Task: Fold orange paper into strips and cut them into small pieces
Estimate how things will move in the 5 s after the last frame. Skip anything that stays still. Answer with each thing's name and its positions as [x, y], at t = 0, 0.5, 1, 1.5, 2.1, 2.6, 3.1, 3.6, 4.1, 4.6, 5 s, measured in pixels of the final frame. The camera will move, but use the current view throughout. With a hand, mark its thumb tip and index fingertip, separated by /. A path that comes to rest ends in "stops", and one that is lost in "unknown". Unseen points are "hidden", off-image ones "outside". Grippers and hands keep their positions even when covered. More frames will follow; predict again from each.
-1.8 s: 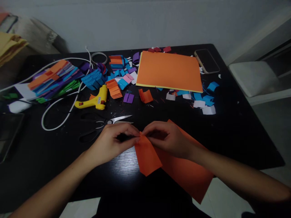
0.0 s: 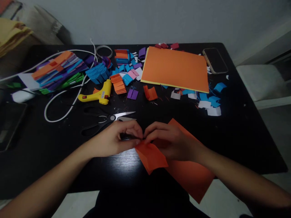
folded orange paper strip: [151, 156] [148, 163] [148, 159] [137, 169] [138, 165] [143, 168] [148, 165] [147, 162] [151, 142] [156, 150] [149, 150]
left hand: [141, 141]/[143, 141] [140, 149]/[143, 147] [141, 145]/[143, 145] [141, 147]/[143, 145] [140, 142]/[143, 142] [144, 145]/[141, 141] [142, 146]/[142, 143] [141, 149]/[141, 146] [137, 133]/[141, 133] [147, 135]/[145, 130] [144, 131]/[141, 129]
right hand: [149, 148]/[145, 147] [149, 151]/[145, 152] [148, 150]/[145, 148] [146, 149]/[144, 147] [147, 146]/[145, 146] [147, 148]/[141, 150] [148, 149]/[144, 149] [150, 152]/[144, 155] [153, 146]/[147, 141] [153, 139]/[145, 137] [149, 138]/[141, 136]

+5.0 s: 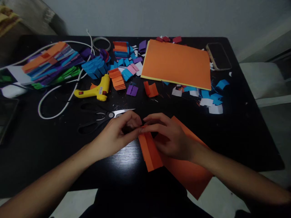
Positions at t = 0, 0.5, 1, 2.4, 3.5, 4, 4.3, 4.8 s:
folded orange paper strip: [150, 149] [151, 152] [150, 152] [150, 155] [145, 154] [155, 150] [154, 147] [152, 149]
left hand: [144, 129]/[141, 127] [143, 132]/[141, 127] [143, 134]/[142, 126] [141, 133]/[145, 132] [143, 133]/[144, 131] [142, 135]/[143, 130] [141, 135]/[142, 130] [143, 134]/[144, 137]
right hand: [149, 137]/[141, 134] [151, 134]/[146, 137] [151, 137]/[147, 138] [148, 131]/[147, 125] [150, 131]/[147, 129] [153, 138]/[147, 137] stops

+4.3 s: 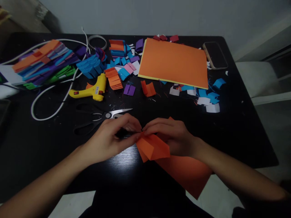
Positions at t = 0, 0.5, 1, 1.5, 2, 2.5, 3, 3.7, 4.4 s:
folded orange paper strip: [151, 147] [150, 149] [153, 153] [153, 150] [154, 157] [150, 165] [153, 158] [150, 152] [133, 157]
left hand: [139, 135]/[140, 130] [140, 134]/[142, 137] [140, 134]/[142, 139] [139, 135]/[142, 137] [141, 136]/[143, 138] [140, 138]/[140, 141] [139, 136]/[140, 139] [140, 140]/[143, 145] [138, 133]/[141, 132]
right hand: [151, 138]/[145, 138] [149, 139]/[144, 137] [153, 137]/[146, 137] [154, 137]/[146, 138] [153, 137]/[146, 139] [147, 141]/[145, 145] [150, 143]/[144, 144] [151, 144]/[144, 145] [145, 144]/[145, 132]

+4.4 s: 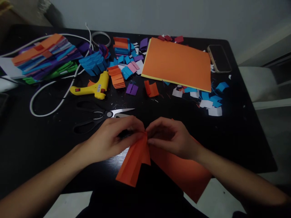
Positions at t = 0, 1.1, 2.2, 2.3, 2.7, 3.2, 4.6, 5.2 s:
folded orange paper strip: [135, 159] [136, 159] [151, 160] [152, 161] [153, 162] [152, 164] [144, 154] [144, 153]
left hand: [140, 133]/[143, 133] [141, 136]/[141, 132] [142, 136]/[143, 140] [142, 135]/[144, 139] [143, 135]/[144, 139] [143, 137]/[145, 140] [139, 129]/[142, 130] [138, 130]/[143, 130]
right hand: [147, 145]/[147, 133] [148, 146]/[143, 136] [150, 144]/[148, 139] [149, 145]/[147, 139] [150, 146]/[148, 140] [150, 145]/[147, 140] [147, 139]/[147, 131] [147, 144]/[145, 132]

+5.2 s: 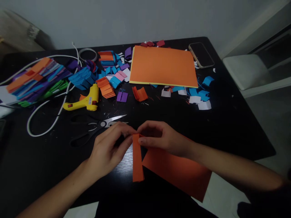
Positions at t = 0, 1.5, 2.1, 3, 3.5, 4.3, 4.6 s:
folded orange paper strip: [137, 157] [137, 149] [139, 143] [136, 140] [137, 143] stops
left hand: [131, 136]/[135, 134] [134, 135]/[138, 134] [139, 138]/[134, 140] [135, 134]/[138, 130] [135, 134]/[137, 131] [133, 133]/[137, 129] [133, 132]/[137, 129]
right hand: [137, 148]/[137, 136] [136, 140]/[138, 137] [141, 132]/[136, 124] [140, 133]/[138, 127] [140, 133]/[138, 128] [139, 138]/[138, 126] [140, 136]/[138, 127]

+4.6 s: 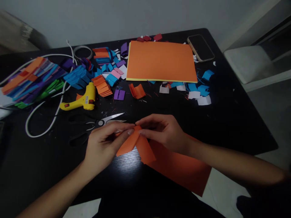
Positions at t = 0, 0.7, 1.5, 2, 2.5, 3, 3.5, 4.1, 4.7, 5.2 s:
folded orange paper strip: [136, 140] [136, 140] [135, 140] [135, 140] [135, 140] [134, 135] [131, 143] [131, 150] [132, 156] [132, 156]
left hand: [131, 130]/[134, 127] [132, 131]/[136, 128] [133, 132]/[136, 129] [133, 131]/[135, 128] [132, 131]/[136, 128] [134, 126]/[134, 125] [135, 130]/[135, 133] [135, 130]/[134, 136] [135, 133]/[134, 139] [135, 134]/[135, 139]
right hand: [137, 134]/[136, 125] [137, 133]/[138, 127] [138, 131]/[139, 128] [137, 132]/[138, 132] [138, 129]/[138, 128] [139, 126]/[139, 119] [138, 130]/[140, 121] [138, 134]/[139, 128] [138, 138]/[140, 141] [140, 138]/[142, 139]

